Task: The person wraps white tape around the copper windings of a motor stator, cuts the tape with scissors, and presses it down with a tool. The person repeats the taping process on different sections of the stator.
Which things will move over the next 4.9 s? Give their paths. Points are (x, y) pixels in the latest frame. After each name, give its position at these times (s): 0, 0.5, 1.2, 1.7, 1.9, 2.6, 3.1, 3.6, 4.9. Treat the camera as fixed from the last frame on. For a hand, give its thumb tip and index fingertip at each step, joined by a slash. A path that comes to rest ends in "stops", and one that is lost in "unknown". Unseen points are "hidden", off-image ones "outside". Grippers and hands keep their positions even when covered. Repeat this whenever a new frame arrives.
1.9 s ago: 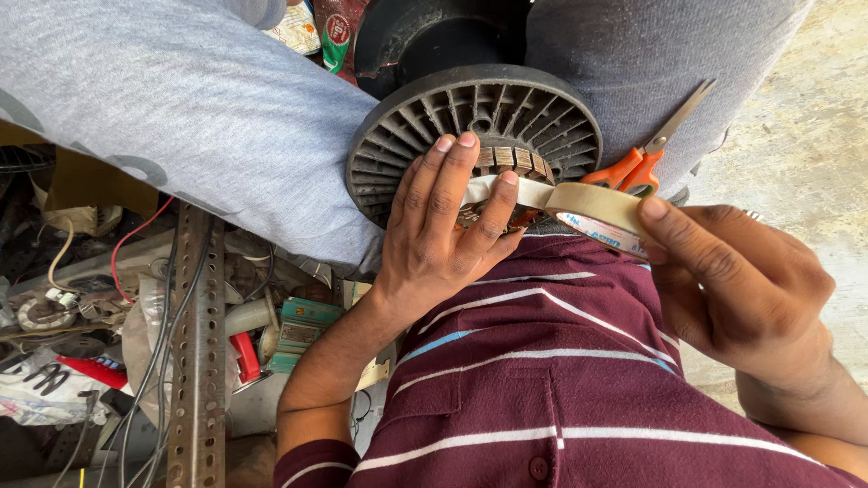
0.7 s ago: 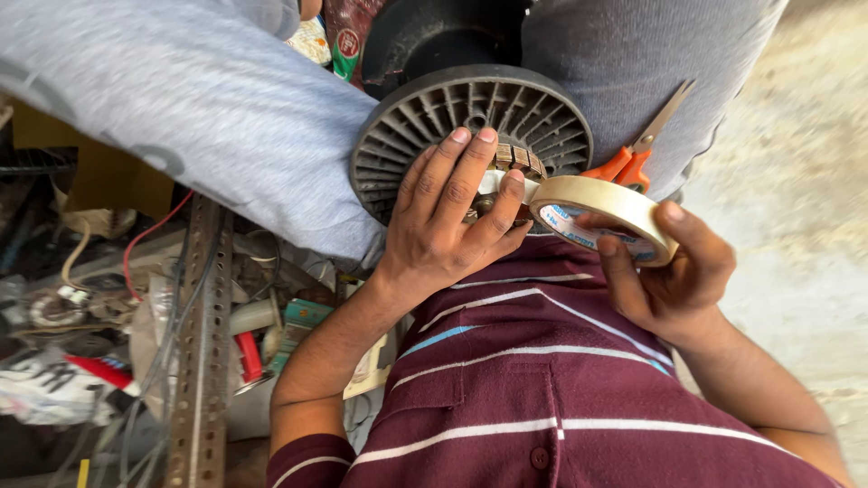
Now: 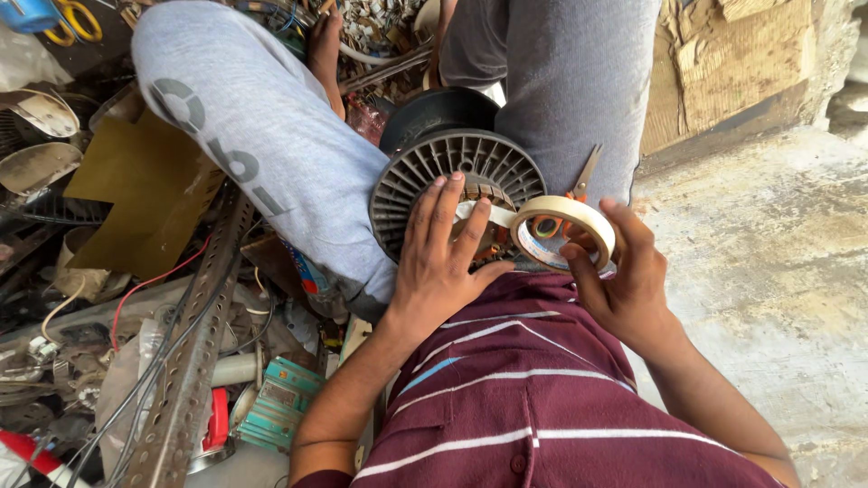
roll of white masking tape: (562, 235) (560, 228) (563, 225) (559, 223) (554, 225) (559, 209) (557, 220) (556, 227) (564, 225)
left hand: (509, 267)/(485, 201) (502, 268)/(494, 195) (497, 249)/(503, 211) (496, 247)/(502, 204) (497, 246)/(499, 202) (505, 249)/(508, 201) (502, 243)/(505, 202) (497, 241)/(505, 197) (516, 252)/(499, 199)
right hand: (567, 245)/(609, 202) (570, 240)/(585, 199) (565, 259)/(601, 199) (566, 248)/(586, 200) (565, 248)/(580, 202) (574, 232)/(587, 175) (561, 256)/(599, 208) (564, 260)/(569, 207) (575, 261)/(588, 201)

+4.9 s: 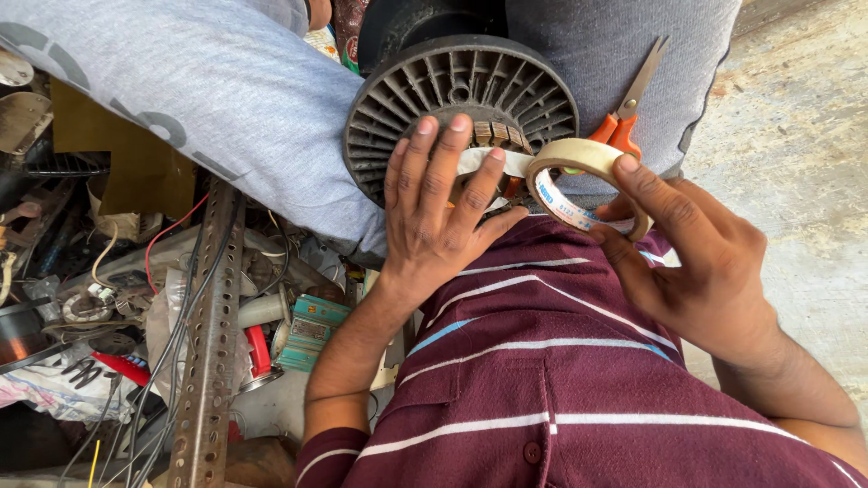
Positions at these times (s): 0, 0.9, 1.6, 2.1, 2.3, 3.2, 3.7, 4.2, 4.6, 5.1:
roll of white masking tape: (589, 190) (576, 200) (573, 193) (576, 189) (573, 190) (571, 209) (575, 190) (569, 196) (570, 197) (563, 197)
left hand: (531, 211)/(503, 154) (528, 196)/(504, 148) (499, 191)/(515, 156) (499, 193)/(507, 159) (502, 188)/(511, 160) (512, 209)/(512, 157) (504, 220)/(516, 164) (508, 216)/(508, 164) (503, 225)/(507, 176) (509, 202)/(495, 166)
right hand: (601, 233)/(622, 163) (592, 236)/(599, 170) (598, 218)/(607, 163) (600, 218)/(616, 155) (598, 222)/(607, 158) (594, 238)/(575, 166) (598, 215)/(631, 171) (594, 221)/(609, 173) (596, 224)/(614, 167) (591, 226)/(606, 165)

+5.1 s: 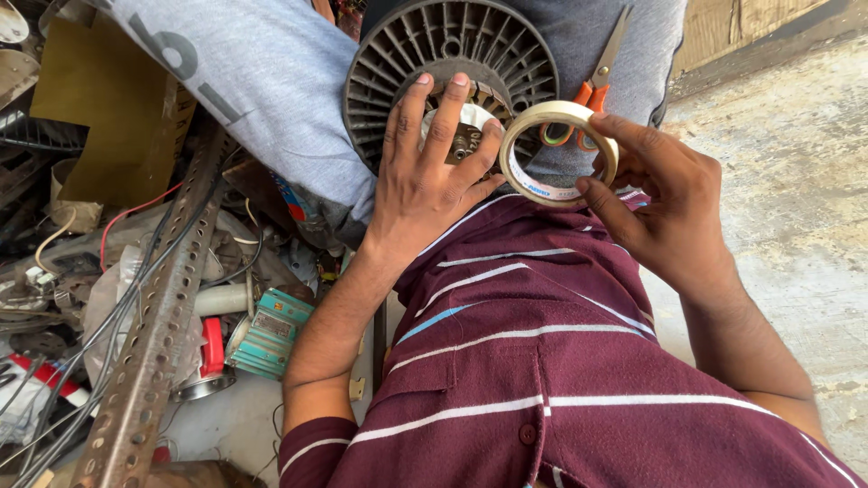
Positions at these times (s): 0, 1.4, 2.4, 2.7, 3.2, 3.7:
roll of white masking tape: (559, 153) (556, 58) (536, 25) (535, 59) (539, 46) (554, 33)
orange-handled scissors: (597, 84) (597, 84) (642, 88) (587, 190) (524, 180) (525, 160)
left hand: (502, 176)/(496, 127) (449, 121)/(412, 41) (503, 16)/outside (512, 43)/outside (515, 27)/outside (526, 15)/outside
right hand: (582, 182)/(599, 119) (612, 22)/outside (624, 139)/(647, 83) (587, 236)/(573, 196) (520, 202)/(512, 207) (526, 181)/(513, 190)

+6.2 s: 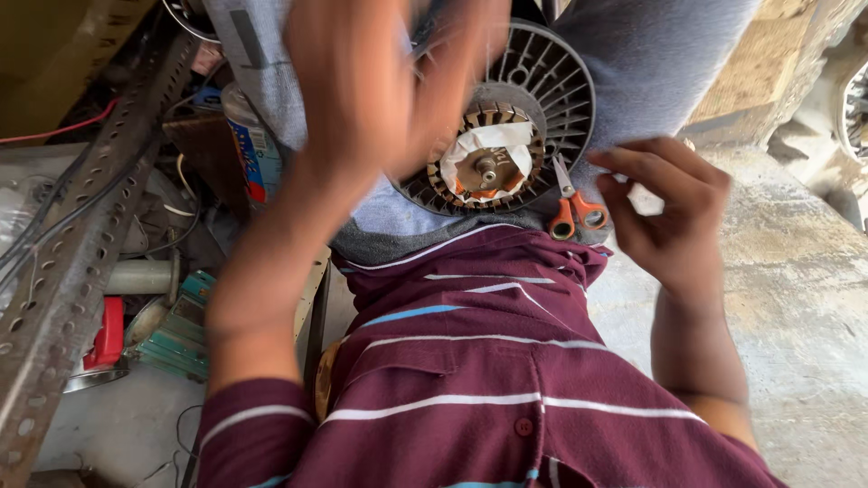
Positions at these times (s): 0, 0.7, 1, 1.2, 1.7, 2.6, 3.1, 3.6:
right hand: (596, 171)/(588, 159) (536, 147)/(523, 124) (527, 146)/(521, 137) (526, 160)/(522, 147) (527, 151)/(533, 140) (522, 137)/(531, 137) (517, 136)/(531, 135) (505, 150)/(495, 130)

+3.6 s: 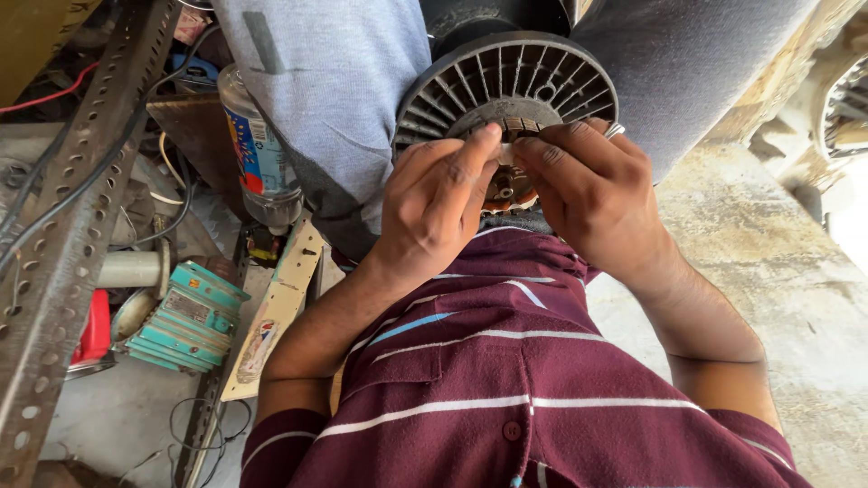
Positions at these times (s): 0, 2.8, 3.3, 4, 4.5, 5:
motor stator with copper windings: (507, 165) (515, 152) (508, 144) (510, 146) (513, 148) (517, 149)
blue-handled screwdriver: hidden hidden (652, 159) (636, 144) (595, 167) (642, 174)
left hand: (492, 160)/(490, 124) (514, 143)/(495, 111) stops

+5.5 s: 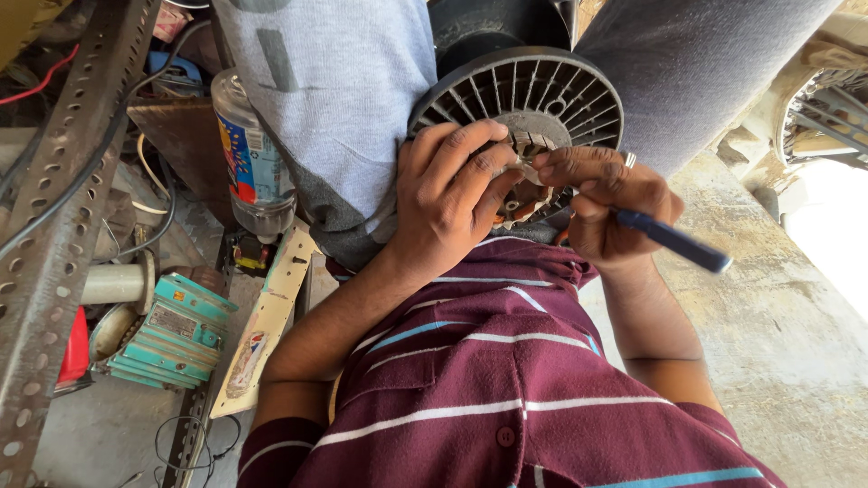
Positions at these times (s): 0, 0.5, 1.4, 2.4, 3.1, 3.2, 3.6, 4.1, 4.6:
blue-handled screwdriver: (635, 221) (641, 211) (671, 120) (632, 101) (632, 101) (632, 101) (632, 101) (632, 101) hidden
left hand: (516, 173)/(507, 156) (515, 174)/(511, 153) (513, 170)/(518, 150) (508, 172)/(515, 150) (511, 171)/(519, 153) (512, 166)/(521, 150) (506, 177)/(505, 151) (522, 176)/(532, 154) (511, 168)/(522, 147)
right hand: (580, 200)/(594, 185) (589, 195)/(606, 177) (646, 155)/(648, 168) (526, 163)/(532, 154) (535, 169)/(542, 161) (536, 168)/(542, 160) (550, 173)/(559, 162) (565, 173)/(571, 169) (575, 173)/(576, 171)

